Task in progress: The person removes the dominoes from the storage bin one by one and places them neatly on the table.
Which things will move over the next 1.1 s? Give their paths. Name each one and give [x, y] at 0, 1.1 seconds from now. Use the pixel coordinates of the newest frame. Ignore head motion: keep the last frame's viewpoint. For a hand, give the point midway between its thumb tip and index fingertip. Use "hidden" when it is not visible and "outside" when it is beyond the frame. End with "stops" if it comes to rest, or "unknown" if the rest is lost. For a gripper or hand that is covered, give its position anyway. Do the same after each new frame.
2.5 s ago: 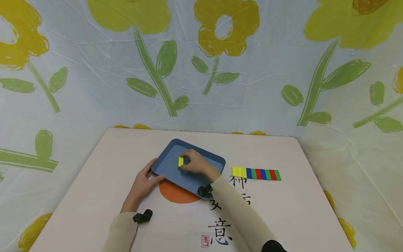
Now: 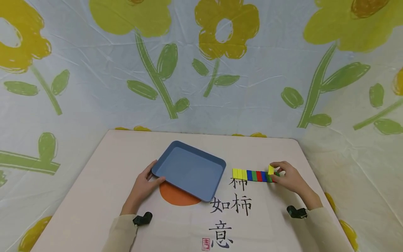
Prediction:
yellow domino: [271, 170] [283, 177]
right hand: [271, 172] [284, 180]

